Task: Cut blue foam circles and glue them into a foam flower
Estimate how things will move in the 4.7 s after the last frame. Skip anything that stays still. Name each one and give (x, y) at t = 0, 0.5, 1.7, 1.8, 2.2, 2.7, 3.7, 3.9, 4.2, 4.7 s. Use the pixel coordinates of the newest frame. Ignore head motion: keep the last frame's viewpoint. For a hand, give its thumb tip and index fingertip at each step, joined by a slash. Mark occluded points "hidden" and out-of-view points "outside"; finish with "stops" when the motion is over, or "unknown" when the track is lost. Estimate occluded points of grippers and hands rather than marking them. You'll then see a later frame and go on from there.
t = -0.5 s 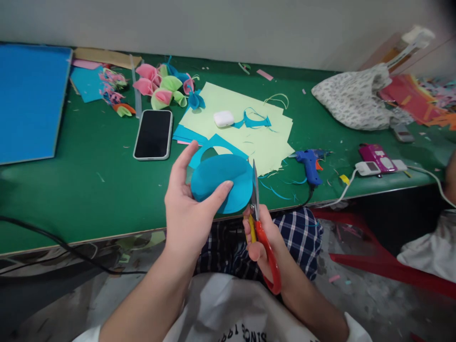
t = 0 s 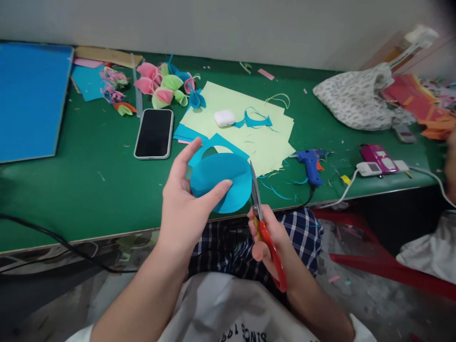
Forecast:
stack of blue foam circles: (222, 181) (219, 181) (222, 190) (224, 191) (216, 184) (210, 182) (226, 199) stops
red and yellow handled scissors: (262, 225) (265, 225) (267, 226) (267, 226) (271, 231) (272, 241) (269, 230) stops
left hand: (229, 180)/(200, 140) (228, 179)/(201, 137) (230, 190)/(215, 142) (233, 191)/(218, 144) (225, 184)/(208, 139) (219, 179)/(197, 138) (234, 196)/(223, 151) (238, 197)/(227, 153) stops
right hand: (237, 240)/(247, 217) (236, 249)/(253, 220) unknown

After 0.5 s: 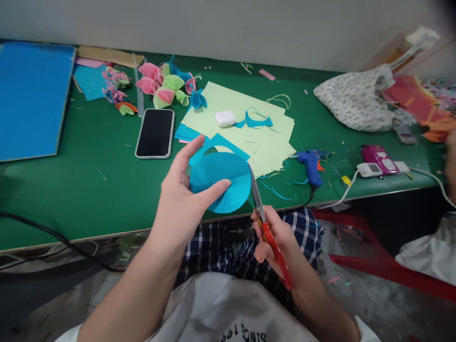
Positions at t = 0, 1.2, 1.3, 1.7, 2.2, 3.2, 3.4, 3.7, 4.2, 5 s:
stack of blue foam circles: (220, 181) (223, 190) (225, 191) (217, 184) (211, 182) (227, 199) (230, 201) (229, 200) (228, 199) (225, 197)
red and yellow handled scissors: (265, 225) (267, 226) (267, 226) (271, 232) (272, 242) (270, 231) (269, 228) (270, 227) (272, 228) (275, 229)
left hand: (229, 179)/(203, 138) (232, 190)/(216, 143) (234, 191)/(219, 144) (226, 184)/(209, 139) (220, 179)/(198, 138) (235, 197)/(224, 151) (239, 197)/(229, 153) (238, 197)/(228, 152) (238, 197)/(231, 151) (233, 200)/(232, 147)

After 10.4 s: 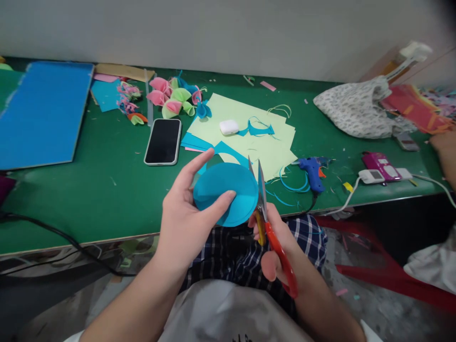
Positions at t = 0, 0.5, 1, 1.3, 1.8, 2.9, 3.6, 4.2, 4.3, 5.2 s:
stack of blue foam circles: (226, 194) (226, 193) (225, 193) (224, 193) (220, 195) (220, 197) (233, 195) (221, 183) (214, 181) (219, 179)
red and yellow handled scissors: (267, 224) (269, 225) (271, 226) (273, 227) (275, 229) (287, 221) (275, 191) (275, 203) (270, 217) (259, 222)
left hand: (232, 192)/(211, 152) (234, 191)/(215, 149) (234, 189)/(218, 146) (233, 192)/(220, 146) (229, 194)/(219, 146) (229, 196)/(224, 149) (240, 195)/(231, 154) (226, 183)/(197, 144) (221, 182)/(187, 140) (224, 179)/(189, 143)

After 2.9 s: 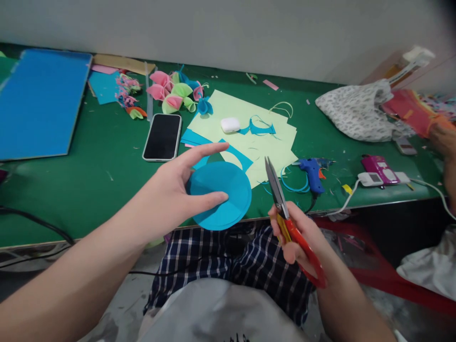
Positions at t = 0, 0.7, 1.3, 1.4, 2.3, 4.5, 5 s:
stack of blue foam circles: (220, 196) (234, 193) (221, 182) (215, 179) (221, 177) (226, 178) (226, 178)
red and yellow handled scissors: (287, 221) (276, 191) (276, 203) (270, 217) (260, 221) (264, 220) (265, 220)
left hand: (230, 194)/(226, 146) (241, 194)/(232, 152) (227, 182)/(198, 140) (222, 181)/(188, 135) (226, 177)/(191, 139) (228, 183)/(193, 143) (228, 183)/(192, 142)
right hand: (270, 248)/(269, 216) (249, 198)/(263, 187) (261, 225)/(260, 193) (254, 242)/(253, 198) (254, 276)/(242, 208) (264, 266)/(244, 207) (265, 255)/(246, 204)

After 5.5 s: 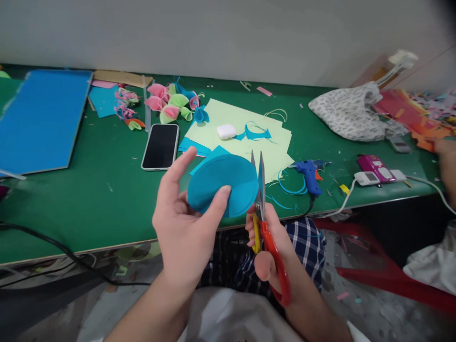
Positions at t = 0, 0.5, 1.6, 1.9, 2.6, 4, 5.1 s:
stack of blue foam circles: (223, 185) (225, 185) (223, 185) (221, 185) (220, 183) (216, 185) (220, 175)
red and yellow handled scissors: (264, 224) (263, 224) (265, 225) (266, 225) (270, 226) (276, 233) (261, 222)
left hand: (228, 189)/(192, 152) (231, 190)/(196, 151) (227, 189)/(194, 150) (225, 187)/(194, 147) (227, 183)/(199, 138) (222, 187)/(209, 136) (221, 178)/(187, 150)

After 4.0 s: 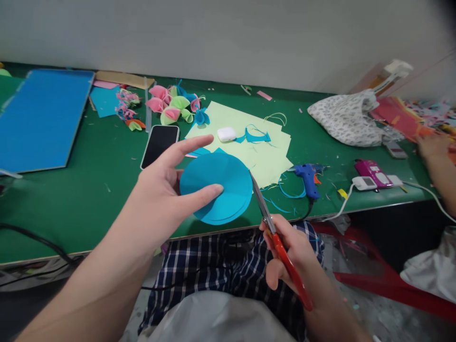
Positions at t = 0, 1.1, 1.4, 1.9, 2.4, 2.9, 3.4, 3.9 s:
stack of blue foam circles: (216, 188) (220, 178) (223, 179) (228, 178) (229, 177) (227, 176) stops
red and yellow handled scissors: (275, 237) (260, 225) stops
left hand: (222, 189)/(209, 139) (221, 181)/(187, 152) (226, 181)/(191, 152) (232, 180)/(200, 154) stops
right hand: (259, 233)/(262, 238) (246, 272)/(243, 206) (230, 266)/(241, 208) (230, 262)/(241, 210) (233, 246)/(241, 211) (244, 254)/(242, 215) (231, 255)/(242, 213) (232, 257)/(242, 215)

